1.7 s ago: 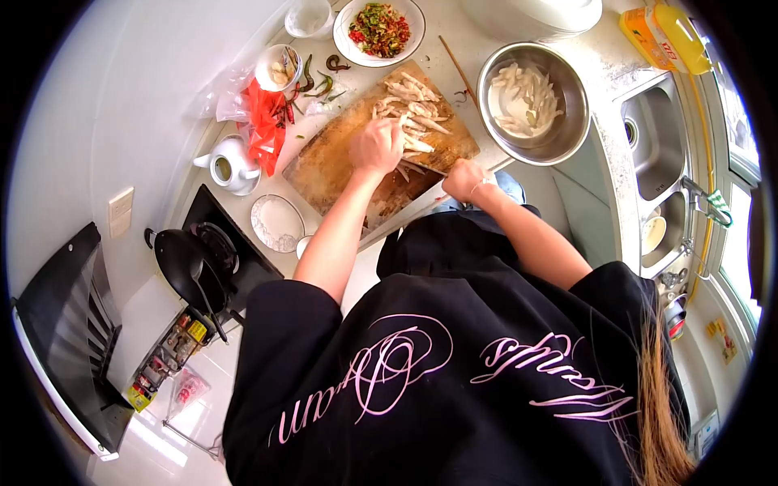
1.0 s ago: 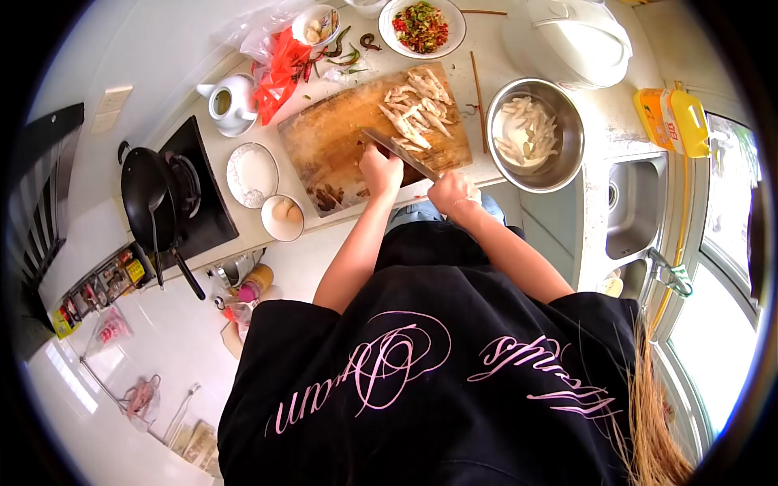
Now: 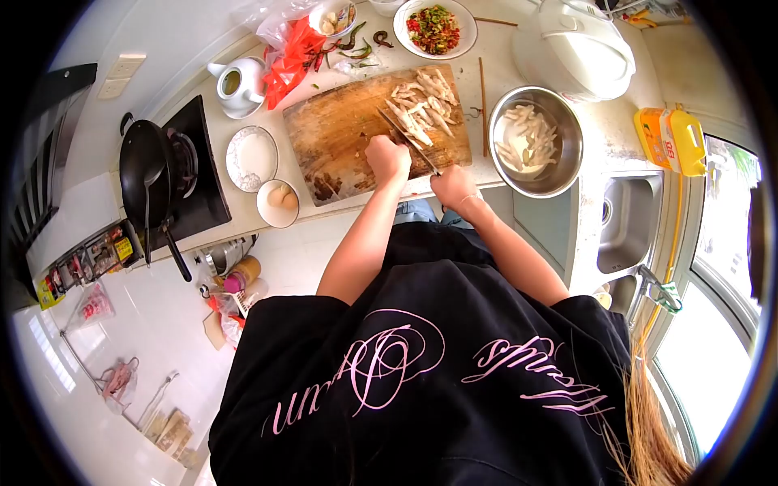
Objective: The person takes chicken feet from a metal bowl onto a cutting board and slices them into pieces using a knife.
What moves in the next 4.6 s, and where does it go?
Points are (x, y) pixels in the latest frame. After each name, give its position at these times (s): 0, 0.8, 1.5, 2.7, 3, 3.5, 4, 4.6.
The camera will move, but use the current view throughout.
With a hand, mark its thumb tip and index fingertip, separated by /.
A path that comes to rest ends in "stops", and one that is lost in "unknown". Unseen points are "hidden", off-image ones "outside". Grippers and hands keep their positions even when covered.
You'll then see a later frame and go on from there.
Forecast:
steel cleaver: (410, 141) (393, 132) (410, 120) (616, 194) (605, 182) (421, 144) (416, 129) (405, 128)
pale chicken foot: hidden hidden hidden hidden (522, 150) (354, 127) (376, 133) (405, 145)
left hand: (397, 146)/(395, 146) (391, 140)/(389, 145) (395, 149)/(384, 143) (520, 159)/(523, 156) (531, 139)/(525, 136) (342, 111)/(339, 115) (380, 127)/(371, 131) (395, 147)/(394, 157)
right hand: (434, 178)/(444, 185) (419, 171)/(421, 174) (428, 159)/(444, 170) (591, 217)/(589, 236) (582, 206)/(577, 227) (448, 178)/(463, 191) (439, 160)/(460, 169) (425, 159)/(447, 174)

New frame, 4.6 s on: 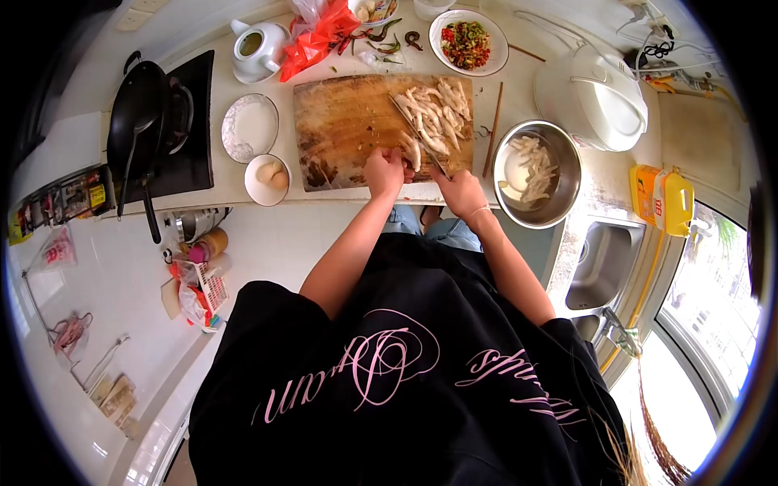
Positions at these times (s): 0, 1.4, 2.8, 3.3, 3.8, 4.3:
steel cleaver: (418, 132) (412, 162) (423, 161) (415, 149) (564, 190) (604, 239)
left hand: (401, 148)/(397, 158) (413, 130)/(403, 134) (407, 155)/(405, 151) (406, 151)/(399, 140) (504, 152)/(505, 145) (548, 185)/(550, 173)
right hand: (432, 168)/(448, 187) (428, 195)/(436, 200) (447, 206)/(446, 215) (436, 180)/(446, 188) (543, 219)/(534, 235) (576, 252)/(567, 270)

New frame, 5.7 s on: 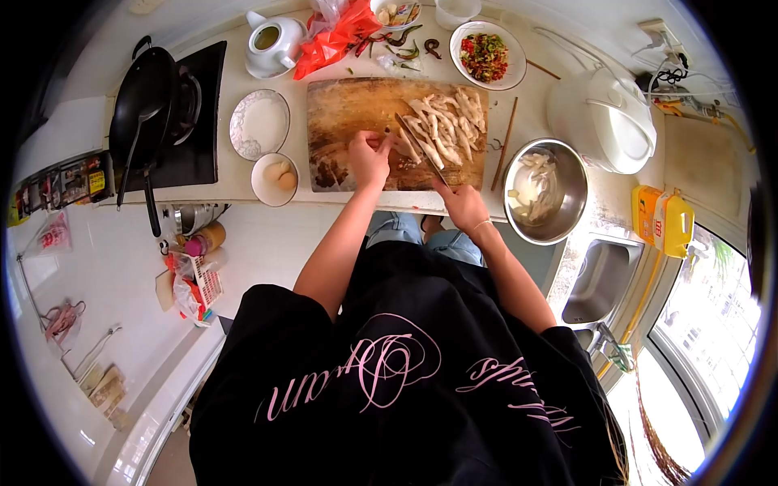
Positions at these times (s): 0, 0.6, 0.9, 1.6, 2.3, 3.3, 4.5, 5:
steel cleaver: (419, 146) (408, 161) (414, 162) (416, 159) (419, 158) (409, 146) (429, 160) (432, 167)
pale chicken foot: (405, 145) (412, 147) (412, 147) (412, 147) (412, 147) (408, 138) (425, 145) (420, 149)
left hand: (388, 137)/(376, 137) (393, 112)/(385, 121) (402, 115)/(392, 127) (413, 115)/(402, 126) (416, 115)/(406, 127) (401, 154)/(402, 154) (407, 149)/(409, 146) (412, 153)/(410, 150)
right hand: (434, 181)/(449, 203) (421, 179)/(442, 204) (427, 179)/(447, 192) (435, 187)/(446, 192) (433, 181)/(451, 187) (421, 165)/(440, 186) (444, 187)/(458, 200) (452, 196)/(470, 210)

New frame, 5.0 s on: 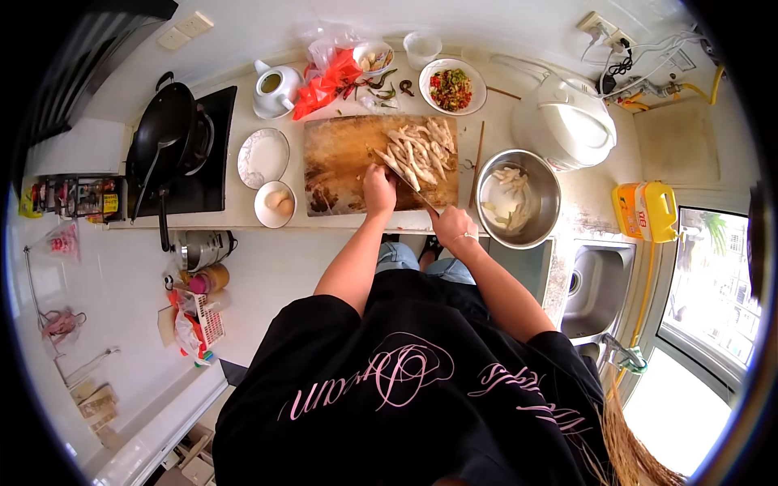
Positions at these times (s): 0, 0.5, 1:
steel cleaver: (408, 185) (400, 174) (429, 176)
right hand: (427, 207)/(447, 222) (419, 199)/(430, 209) (443, 204)/(461, 220)

